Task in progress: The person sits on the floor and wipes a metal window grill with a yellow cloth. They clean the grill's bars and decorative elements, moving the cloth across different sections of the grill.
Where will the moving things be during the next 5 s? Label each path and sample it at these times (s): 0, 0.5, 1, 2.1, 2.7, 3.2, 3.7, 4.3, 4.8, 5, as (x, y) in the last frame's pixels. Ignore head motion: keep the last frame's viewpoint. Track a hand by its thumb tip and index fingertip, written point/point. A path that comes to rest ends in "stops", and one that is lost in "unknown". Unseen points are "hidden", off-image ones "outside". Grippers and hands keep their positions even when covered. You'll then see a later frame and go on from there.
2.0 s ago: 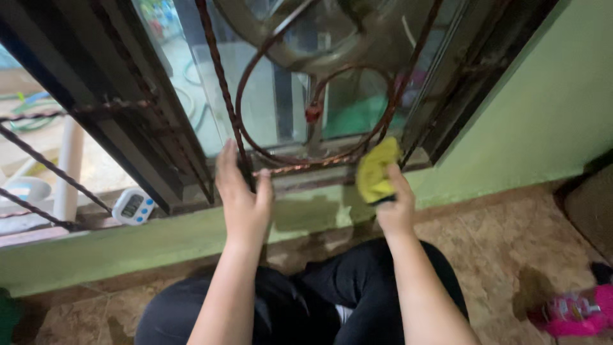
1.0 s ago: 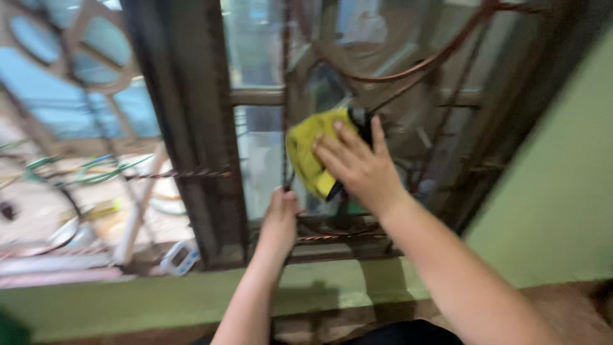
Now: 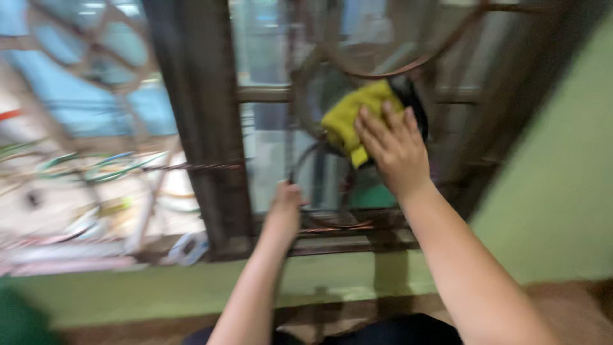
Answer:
yellow cloth with black trim: (374, 120) (385, 123) (364, 113) (375, 235) (337, 220) (306, 170) (318, 199) (308, 191) (298, 174) (297, 180)
left hand: (292, 192)/(293, 190) (288, 186)/(292, 187) (282, 192)/(288, 192) (294, 184)/(299, 189) (274, 227)/(270, 212) (270, 224)/(273, 214) (275, 227)/(278, 215) (279, 184)/(295, 184) (268, 183)/(289, 165) (258, 171)/(285, 171)
right hand: (372, 140)/(356, 119) (388, 153)/(389, 114) (362, 130)/(346, 105) (396, 235)/(383, 220) (317, 231)/(331, 212) (299, 187)/(307, 160) (338, 216)/(314, 192) (320, 220)/(314, 195) (321, 191)/(298, 195) (319, 196)/(299, 189)

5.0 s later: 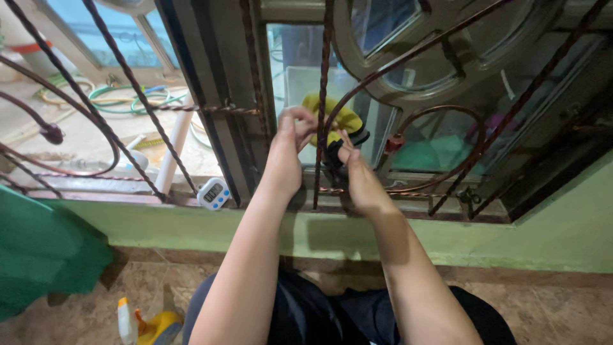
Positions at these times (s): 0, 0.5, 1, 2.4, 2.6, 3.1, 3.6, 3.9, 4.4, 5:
yellow cloth with black trim: (332, 127) (326, 148) (298, 83) (300, 68) (306, 140) (307, 163) (303, 85) (307, 105) (304, 106) (300, 91)
left hand: (285, 113)/(318, 115) (295, 151)/(317, 135) (289, 98)/(317, 75) (274, 76)/(302, 45) (286, 145)/(309, 127) (302, 177)/(310, 153) (311, 90)/(309, 54) (303, 112)/(310, 81) (318, 112)/(310, 79) (312, 105)/(301, 66)
right hand: (357, 149)/(333, 138) (338, 179)/(338, 153) (358, 188)/(367, 176) (359, 188)/(367, 177) (358, 191)/(365, 179) (360, 193)/(367, 181) (360, 202)/(368, 190) (357, 176)/(365, 165) (359, 219)/(365, 208) (357, 192)/(365, 180)

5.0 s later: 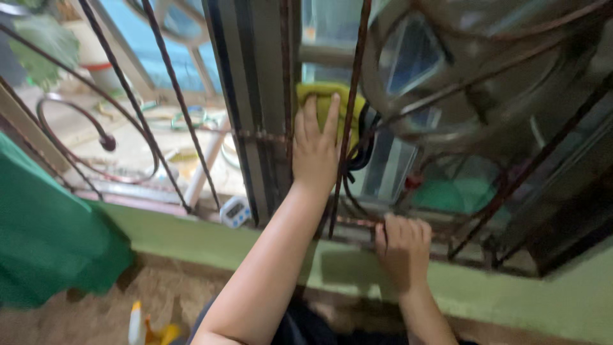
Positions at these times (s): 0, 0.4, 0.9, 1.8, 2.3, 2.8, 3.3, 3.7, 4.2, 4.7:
yellow cloth with black trim: (331, 122) (335, 122) (328, 124) (338, 138) (333, 200) (345, 204) (373, 205) (382, 175) (346, 111) (338, 197)
left hand: (341, 136)/(335, 100) (347, 131)/(337, 100) (343, 128)/(330, 100) (353, 139)/(346, 114) (326, 206)/(338, 178) (338, 180)/(354, 190) (355, 178)/(386, 191) (349, 142)/(384, 146) (317, 115)/(336, 80) (326, 191)/(344, 180)

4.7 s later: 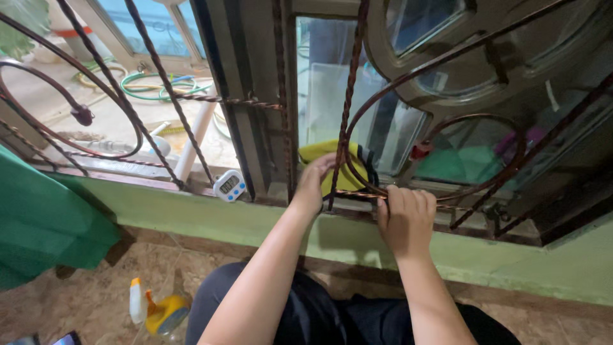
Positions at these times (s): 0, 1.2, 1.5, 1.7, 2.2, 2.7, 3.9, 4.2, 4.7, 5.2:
yellow cloth with black trim: (335, 168) (346, 66) (340, 145) (338, 172) (354, 130) (347, 97) (339, 167) (332, 162) (374, 164) (350, 155)
left hand: (323, 162)/(342, 150) (330, 61)/(348, 40) (330, 135)/(350, 130) (333, 162)/(350, 158) (330, 124)/(356, 119) (328, 87)/(352, 79) (332, 162)/(348, 152) (307, 167)/(314, 151) (329, 161)/(352, 150) (310, 155)/(335, 142)
right hand: (381, 201)/(390, 187) (381, 197)/(390, 185) (382, 198)/(392, 186) (381, 201)/(392, 188) (381, 209)/(392, 195) (379, 201)/(390, 188) (372, 186)/(376, 171) (356, 140)/(335, 152) (391, 151)/(381, 155) (389, 133)/(358, 147)

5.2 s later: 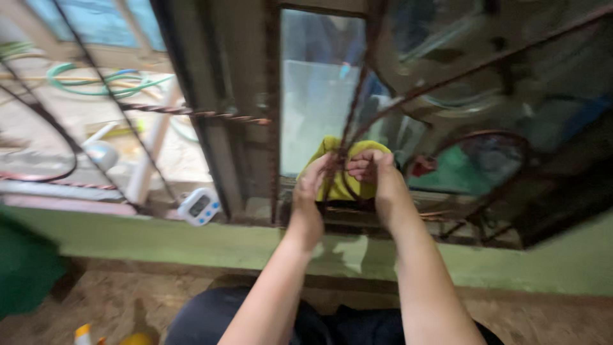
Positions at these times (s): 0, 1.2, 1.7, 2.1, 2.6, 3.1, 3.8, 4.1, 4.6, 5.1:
yellow cloth with black trim: (347, 170) (343, 159) (360, 154) (359, 143) (346, 147) (363, 143) (366, 144) (367, 144) (342, 145) (366, 147)
left hand: (305, 172)/(329, 154) (307, 190)/(326, 148) (298, 166)/(341, 148) (306, 173)/(341, 141) (295, 166)/(331, 145) (316, 182)/(344, 140) (293, 175)/(333, 143) (308, 174)/(346, 141) (266, 166)/(310, 144) (299, 171)/(341, 145)
right hand: (390, 146)/(353, 159) (381, 172)/(360, 146) (374, 174)/(377, 147) (386, 171)/(354, 141) (354, 179)/(359, 147) (369, 180)/(363, 149) (377, 179)/(368, 146) (381, 177)/(372, 156) (356, 175)/(352, 141) (382, 175)/(379, 155)

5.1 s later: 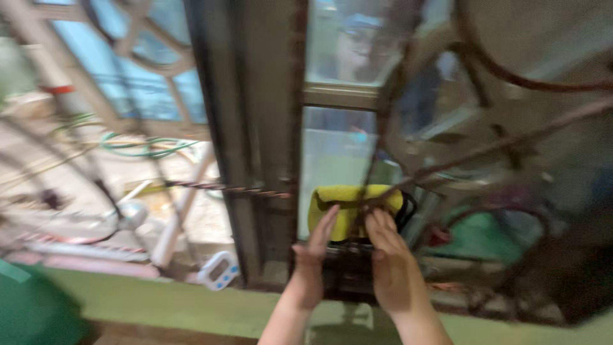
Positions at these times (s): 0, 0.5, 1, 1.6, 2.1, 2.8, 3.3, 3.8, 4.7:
yellow cloth with black trim: (358, 213) (338, 209) (365, 214) (334, 189) (361, 203) (350, 214) (318, 179) (364, 214) (386, 197)
left hand: (293, 244)/(334, 209) (264, 247)/(309, 202) (289, 233)/(326, 206) (268, 230)/(307, 183) (319, 216)/(338, 191) (286, 223)/(323, 203) (310, 269)/(297, 233) (321, 260)/(271, 216) (321, 260)/(294, 218)
right hand: (377, 243)/(373, 217) (356, 246)/(345, 206) (378, 244)/(378, 210) (346, 231)/(337, 201) (380, 242)/(366, 208) (370, 250)/(359, 214) (391, 192)/(322, 176) (415, 240)/(370, 210) (356, 227)/(382, 195)

